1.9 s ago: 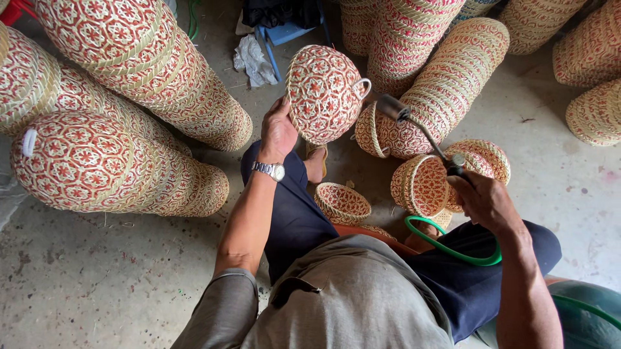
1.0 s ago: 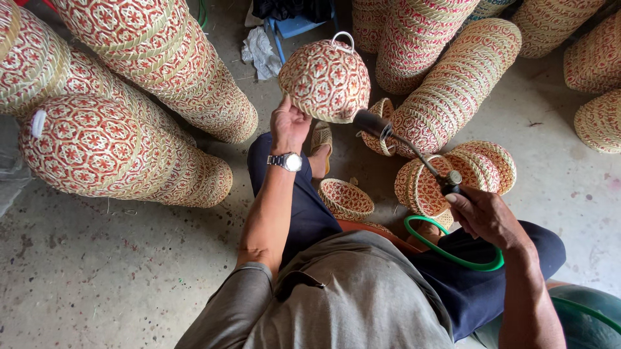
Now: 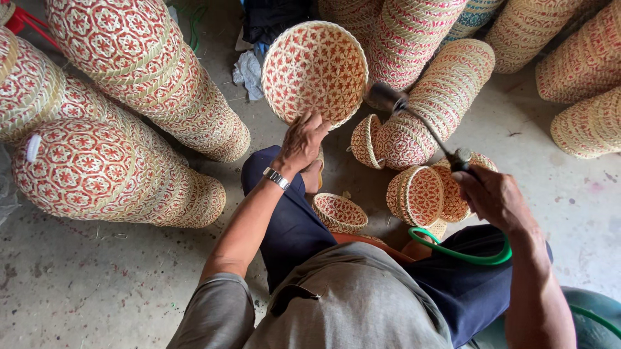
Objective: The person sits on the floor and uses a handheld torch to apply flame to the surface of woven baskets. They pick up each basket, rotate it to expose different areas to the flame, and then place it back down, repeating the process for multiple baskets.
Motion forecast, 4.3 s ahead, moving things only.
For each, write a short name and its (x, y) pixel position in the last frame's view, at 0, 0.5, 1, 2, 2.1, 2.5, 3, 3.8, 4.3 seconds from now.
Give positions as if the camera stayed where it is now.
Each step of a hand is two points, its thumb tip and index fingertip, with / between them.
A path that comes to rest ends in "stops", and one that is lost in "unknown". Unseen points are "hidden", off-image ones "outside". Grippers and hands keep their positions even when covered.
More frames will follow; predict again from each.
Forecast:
gas torch with green hose: (432, 131) (431, 103) (453, 98) (388, 158) (382, 151) (362, 159) (397, 153) (410, 155) (420, 143)
red-patterned woven basket with loop: (315, 75) (350, 90) (380, 116) (367, 129) (360, 123) (339, 110) (316, 99) (318, 87) (324, 98)
left hand: (320, 131)/(324, 126) (342, 150)/(343, 145) (395, 191)/(393, 167) (333, 158)/(337, 151) (328, 158)/(327, 144) (320, 153)/(308, 138) (309, 147)/(298, 138) (292, 125)/(286, 117) (286, 114)/(287, 110)
right hand: (457, 174)/(463, 194) (447, 148)/(449, 162) (421, 148)/(433, 155) (408, 190)/(412, 189) (401, 193)/(404, 192) (388, 191)/(392, 191) (410, 198)/(413, 194) (423, 201)/(425, 213) (433, 184)/(432, 201)

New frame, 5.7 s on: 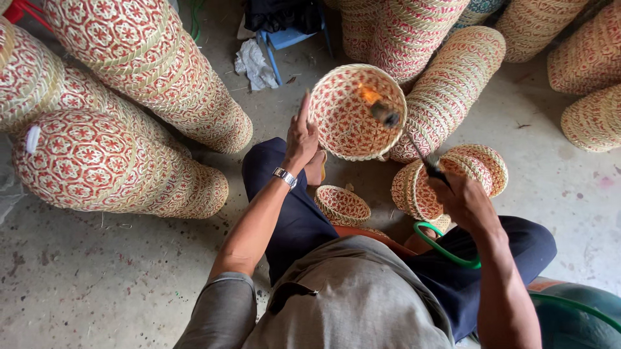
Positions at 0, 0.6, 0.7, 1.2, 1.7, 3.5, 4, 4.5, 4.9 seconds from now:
gas torch with green hose: (414, 146) (472, 140) (457, 151) (431, 140) (399, 156) (473, 126) (468, 126) (482, 123) (528, 131)
red-patterned woven basket with loop: (357, 112) (347, 126) (329, 115) (327, 110) (324, 98) (43, 175) (56, 159) (71, 140) (71, 140)
left hand: (314, 126)/(308, 98) (332, 144)/(329, 135) (328, 133)/(324, 128) (284, 101)/(293, 102) (285, 104)/(295, 96) (33, 184)/outside unknown
right hand: (430, 181)/(434, 189) (477, 182)/(472, 198) (465, 190)/(462, 204) (458, 182)/(459, 202) (436, 193)/(440, 210) (471, 157)/(470, 163) (475, 161)/(476, 168) (488, 175)/(483, 187) (514, 177)/(507, 177)

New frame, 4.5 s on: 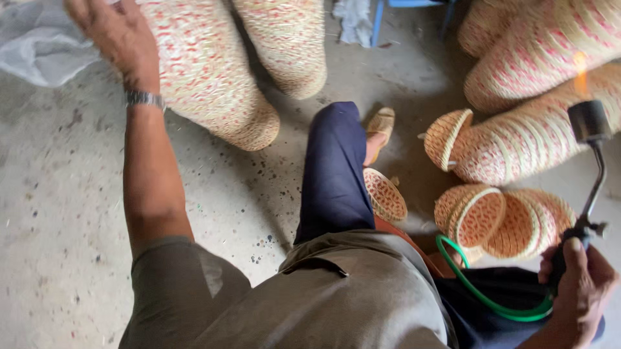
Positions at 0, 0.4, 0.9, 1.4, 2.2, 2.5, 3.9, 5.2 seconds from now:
gas torch with green hose: (596, 189) outside outside outside (566, 174) (562, 179) (521, 188) (495, 187)
red-patterned woven basket with loop: (479, 218) (479, 218) (485, 212) (427, 195) (462, 189) (461, 190) (414, 82) (424, 40)
red-patterned woven basket: (450, 209) (450, 209) (460, 195) (416, 203) (493, 194) (495, 192) (466, 224) (466, 224)
left hand: outside (409, 137)/(413, 121) (464, 229)/(472, 229) (418, 221)/(413, 217) (474, 194)/(481, 201) (466, 188)/(469, 192) (379, 25)/(385, 45) (361, 38)/(384, 29)
right hand: (572, 246)/(558, 254) (604, 260)/(592, 255) (592, 263)/(585, 252) (586, 265)/(581, 256) (478, 202)/(532, 213) (503, 209)/(527, 221) (537, 251)/(535, 264) (515, 242)/(514, 244)

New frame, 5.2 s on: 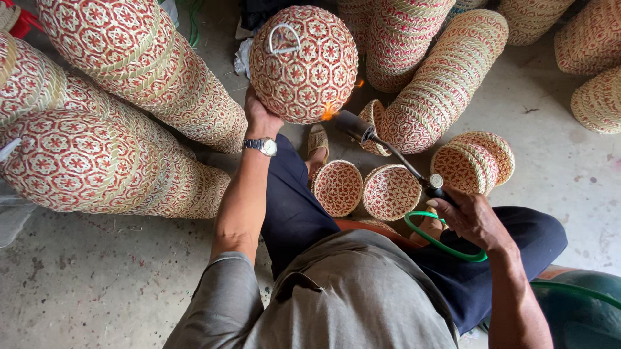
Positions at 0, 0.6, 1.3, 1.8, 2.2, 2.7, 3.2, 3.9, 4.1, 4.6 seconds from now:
gas torch with green hose: (403, 160) (422, 139) (431, 119) (427, 129) (406, 143) (409, 153) (422, 146) (450, 138) (459, 124) (436, 136)
red-patterned woven basket with loop: (304, 65) (305, 71) (328, 104) (297, 66) (326, 92) (313, 89) (313, 83) (331, 99) (335, 103) (302, 52)
left hand: (249, 82)/(266, 68) (247, 72)/(260, 65) (304, 103)/(299, 101) (309, 114)/(307, 108) (305, 101)/(313, 96) (276, 103)/(286, 92) (269, 106)/(279, 96) (281, 94)/(294, 89) (310, 105)/(315, 100) (322, 111)/(323, 107)
right hand: (436, 200)/(440, 201) (444, 186)/(448, 200) (460, 167)/(464, 176) (459, 177)/(461, 172) (443, 186)/(444, 177) (441, 196)/(441, 196) (447, 193)/(450, 205) (487, 181)/(492, 202) (494, 175)/(498, 194) (474, 182)/(478, 191)

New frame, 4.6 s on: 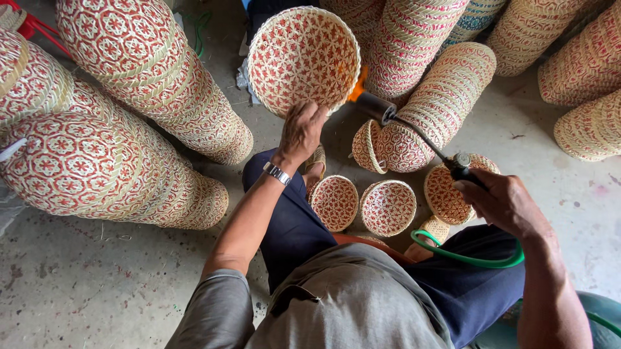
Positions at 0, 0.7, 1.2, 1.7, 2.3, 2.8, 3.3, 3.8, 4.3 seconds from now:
gas torch with green hose: (425, 140) (452, 112) (477, 118) (444, 116) (374, 169) (403, 152) (411, 153) (411, 146) (400, 160)
red-patterned woven basket with loop: (304, 62) (357, 113) (391, 135) (391, 189) (364, 142) (346, 135) (333, 121) (322, 105) (327, 96)
left hand: (321, 116)/(322, 113) (366, 174)/(370, 160) (407, 190)/(406, 163) (348, 173)/(337, 174) (333, 170)/(333, 162) (327, 171)/(323, 153) (312, 155)/(301, 143) (315, 150)/(313, 144) (320, 145)/(306, 130)
right hand: (460, 181)/(465, 190) (429, 164)/(438, 169) (433, 166)/(440, 172) (442, 167)/(453, 166) (399, 203)/(401, 204) (410, 191)/(413, 195) (422, 188)/(423, 202) (425, 189)/(427, 205) (426, 194)/(429, 207)

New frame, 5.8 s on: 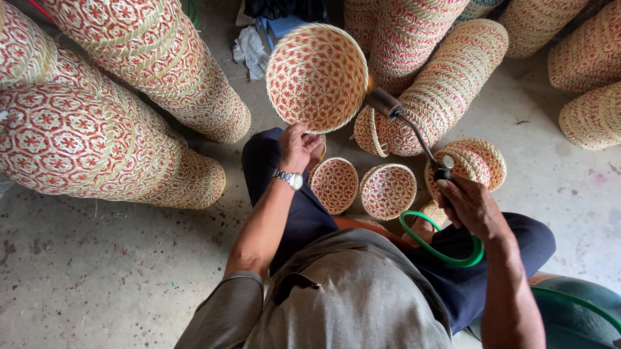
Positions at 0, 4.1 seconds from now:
gas torch with green hose: (422, 142) (484, 122)
left hand: (304, 126)/(304, 125) (13, 107)/outside
right hand: (441, 183)/(442, 204) (483, 175)/(477, 188)

